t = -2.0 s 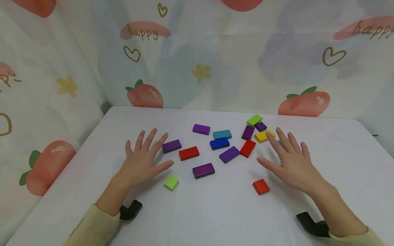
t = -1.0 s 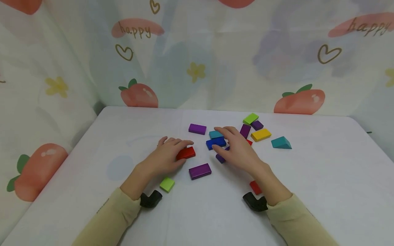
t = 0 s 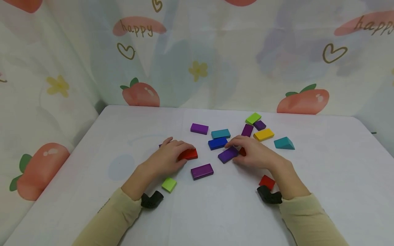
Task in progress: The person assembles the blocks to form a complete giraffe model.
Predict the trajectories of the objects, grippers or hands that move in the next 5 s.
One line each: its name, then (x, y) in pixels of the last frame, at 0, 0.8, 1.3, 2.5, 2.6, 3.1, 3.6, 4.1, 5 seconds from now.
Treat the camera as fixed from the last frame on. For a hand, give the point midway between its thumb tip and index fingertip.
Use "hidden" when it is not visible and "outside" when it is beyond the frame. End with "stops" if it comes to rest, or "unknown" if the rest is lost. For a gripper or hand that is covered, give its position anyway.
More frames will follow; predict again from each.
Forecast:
red rectangular block: (188, 154) (189, 158) (193, 163) (194, 166) stops
violet rectangular block: (228, 154) (215, 148) (200, 143) (193, 156) (194, 156) (195, 157) stops
blue rectangular block: (218, 143) (218, 143) (218, 143) (218, 143) (218, 143) (218, 143) (216, 142) (218, 144) (216, 166)
left hand: (198, 155) (197, 159) (196, 165) (198, 168) stops
right hand: (236, 154) (224, 149) (210, 146) (206, 155) (206, 155) (207, 157) (224, 140) (227, 146) (226, 168)

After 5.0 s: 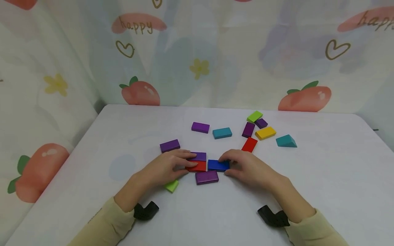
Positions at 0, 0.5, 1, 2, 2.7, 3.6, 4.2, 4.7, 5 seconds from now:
teal rectangular block: (222, 133) (222, 133) (222, 133) (221, 133) (220, 150) (217, 157) stops
right hand: (228, 167) (228, 168) (229, 168) (230, 132) (230, 151) (227, 160) (226, 162) (228, 166) (228, 167)

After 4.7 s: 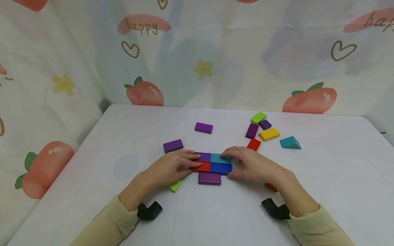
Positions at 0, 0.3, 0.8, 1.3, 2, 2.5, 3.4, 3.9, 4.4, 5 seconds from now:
red rectangular block: (200, 167) (200, 167) (203, 171) (204, 176) stops
violet rectangular block: (203, 156) (202, 157) (205, 161) (206, 165) stops
blue rectangular block: (221, 168) (221, 169) (223, 173) (225, 177) stops
teal rectangular block: (220, 158) (220, 159) (222, 162) (225, 166) stops
dark purple rectangular block: (209, 178) (209, 179) (210, 183) (210, 188) (211, 187) (211, 187) (218, 198) (222, 201) (232, 199) (232, 198)
left hand: (204, 168) (204, 168) (206, 173) stops

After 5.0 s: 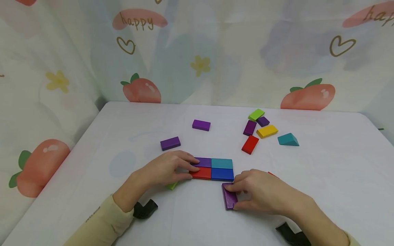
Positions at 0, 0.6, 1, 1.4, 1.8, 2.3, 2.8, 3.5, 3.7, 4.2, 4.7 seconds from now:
bright purple rectangular block: (201, 125) (201, 125) (201, 125) (201, 125) (201, 125) (201, 125) (201, 125) (202, 126) (203, 127) (196, 136) (190, 184)
right hand: (235, 199) (237, 197) (231, 180) stops

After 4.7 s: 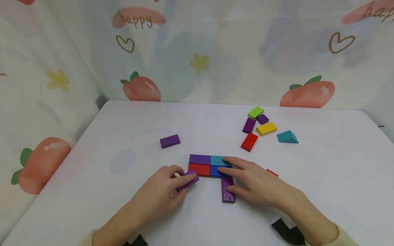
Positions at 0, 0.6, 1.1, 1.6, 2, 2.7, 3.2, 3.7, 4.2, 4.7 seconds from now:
bright purple rectangular block: (188, 181) (191, 194) (191, 194) (189, 190) (189, 189) (190, 187) stops
left hand: (200, 182) (198, 199) (199, 198) (198, 188) (201, 176) (202, 174) (203, 176) stops

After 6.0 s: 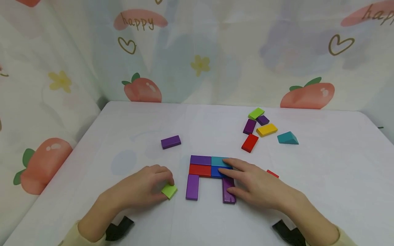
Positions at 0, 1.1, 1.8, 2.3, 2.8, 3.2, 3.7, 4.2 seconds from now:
lime green square block: (169, 191) (191, 210) (191, 206) stops
red square block: (273, 174) (273, 174) (273, 174) (273, 174) (273, 174) (273, 174) (253, 184) (231, 209)
left hand: (177, 191) (197, 213) (197, 210) (207, 188) (207, 185) unknown

